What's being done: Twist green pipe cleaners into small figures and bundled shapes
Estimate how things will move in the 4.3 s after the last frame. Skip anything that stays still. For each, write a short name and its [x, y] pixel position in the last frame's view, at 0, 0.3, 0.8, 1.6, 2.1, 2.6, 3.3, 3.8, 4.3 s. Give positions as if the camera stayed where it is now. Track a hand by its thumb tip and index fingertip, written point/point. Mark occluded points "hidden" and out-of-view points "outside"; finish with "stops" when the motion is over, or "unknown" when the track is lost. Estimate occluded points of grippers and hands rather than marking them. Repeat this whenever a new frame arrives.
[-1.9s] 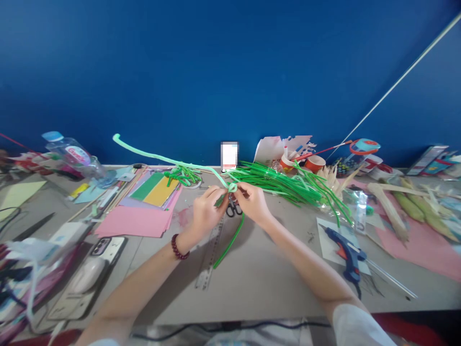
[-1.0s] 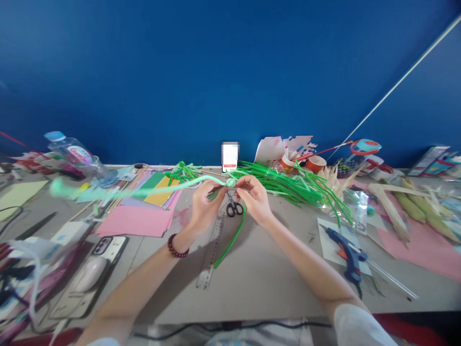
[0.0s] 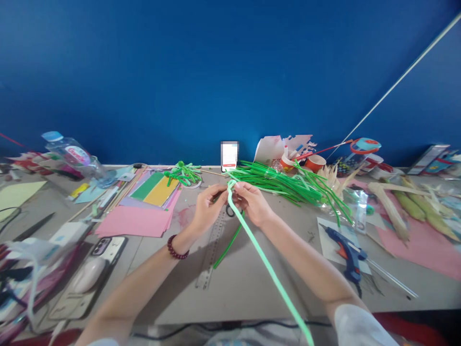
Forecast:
left hand: [230, 193]/[233, 193] [231, 195]/[233, 199] [231, 197]/[230, 203] [229, 197]/[230, 200] [229, 196]/[230, 201] [231, 195]/[231, 199] [235, 194]/[236, 200] [237, 196]/[234, 204] [235, 196]/[231, 204]
right hand: [236, 186]/[235, 191] [235, 186]/[234, 192] [233, 190]/[234, 195] [237, 190]/[234, 187] [241, 190]/[232, 189] [239, 188]/[229, 184] [238, 187]/[231, 183] [241, 190]/[230, 186] [238, 189]/[231, 189]

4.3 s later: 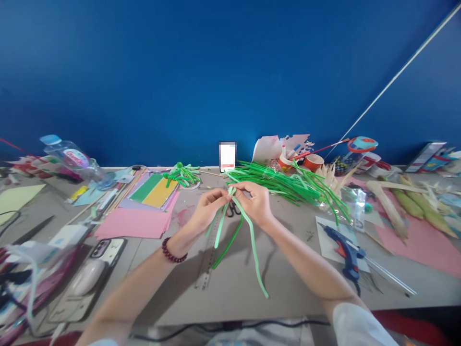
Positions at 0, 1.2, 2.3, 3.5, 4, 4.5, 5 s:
light green pipe cleaner bundle: [232, 194] [234, 194] [243, 194] [241, 196] [241, 197] [234, 194] [234, 191]
left hand: [233, 196]/[229, 204] [234, 197]/[236, 200] [232, 205]/[235, 205] [238, 203]/[237, 209] [240, 208]/[236, 218] [234, 197]/[240, 202] [234, 198]/[234, 195]
right hand: [235, 189]/[229, 189] [238, 189]/[227, 184] [246, 185]/[241, 181] [240, 183]/[238, 184] [240, 184]/[237, 187] [234, 188]/[230, 188] [235, 188]/[231, 186]

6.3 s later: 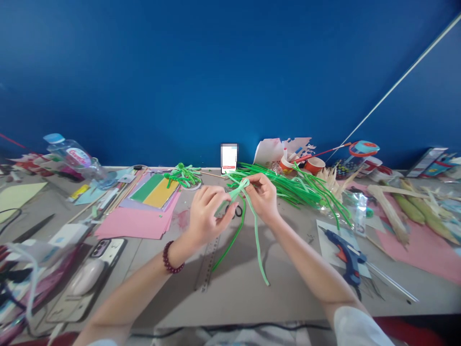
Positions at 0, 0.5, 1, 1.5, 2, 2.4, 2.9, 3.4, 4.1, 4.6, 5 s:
light green pipe cleaner bundle: [240, 189] [240, 191] [242, 190] [245, 199] [245, 199] [245, 197] [246, 197] [246, 194] [243, 191] stops
left hand: [232, 204]/[230, 203] [228, 204]/[229, 212] [232, 204]/[233, 208] [236, 209]/[239, 212] [241, 210]/[235, 218] [237, 205]/[235, 212] [239, 211]/[239, 220] [235, 209]/[237, 207] [233, 209]/[235, 212] [230, 209]/[236, 206] [234, 207]/[236, 208]

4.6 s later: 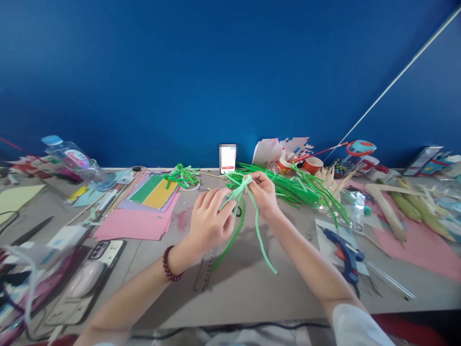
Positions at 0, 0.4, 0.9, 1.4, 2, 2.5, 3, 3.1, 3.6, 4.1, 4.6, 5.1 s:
light green pipe cleaner bundle: [242, 188] [242, 188] [241, 189] [236, 195] [228, 192] [230, 194] [231, 199] [231, 199] [231, 194] [232, 203] [229, 202] [228, 207]
left hand: [229, 210]/[235, 206] [232, 208]/[234, 208] [235, 213]/[235, 216] [233, 201]/[238, 199] [225, 192]/[228, 191] [223, 196]/[228, 192] [226, 201]/[233, 198] [227, 202]/[232, 198] [233, 198]/[235, 199] [235, 203]/[235, 208] [233, 199]/[231, 203] [233, 202]/[233, 208]
right hand: [246, 178]/[248, 181] [246, 178]/[248, 180] [244, 179]/[246, 180] [237, 193]/[238, 193] [234, 195]/[227, 189] [237, 197]/[225, 190] [237, 199]/[226, 197] [237, 198]/[227, 196] [236, 192]/[230, 190] [237, 196]/[227, 193] [233, 194]/[226, 192] [232, 200]/[227, 196]

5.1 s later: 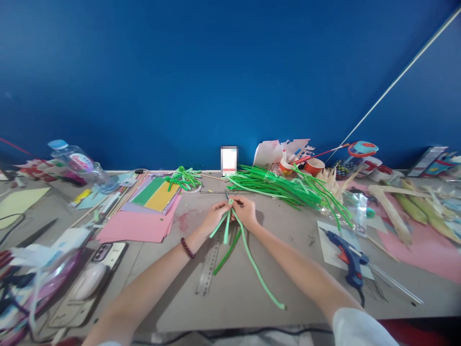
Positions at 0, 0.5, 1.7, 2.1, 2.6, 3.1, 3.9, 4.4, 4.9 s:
left hand: [235, 204]/[234, 210] [236, 204]/[234, 211] [229, 202]/[230, 206] [230, 203]/[229, 203] stops

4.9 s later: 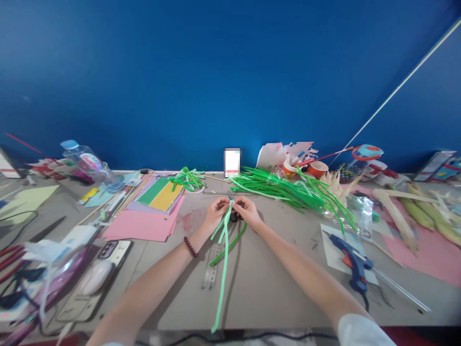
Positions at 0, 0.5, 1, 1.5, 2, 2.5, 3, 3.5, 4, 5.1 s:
left hand: [231, 204]/[229, 203] [231, 203]/[230, 204] [233, 203]/[230, 206] [230, 201]/[229, 207] [234, 205]/[236, 209] [233, 204]/[234, 210] [235, 206]/[235, 210] [235, 207]/[235, 212] [234, 206]/[235, 213] [232, 204]/[234, 208]

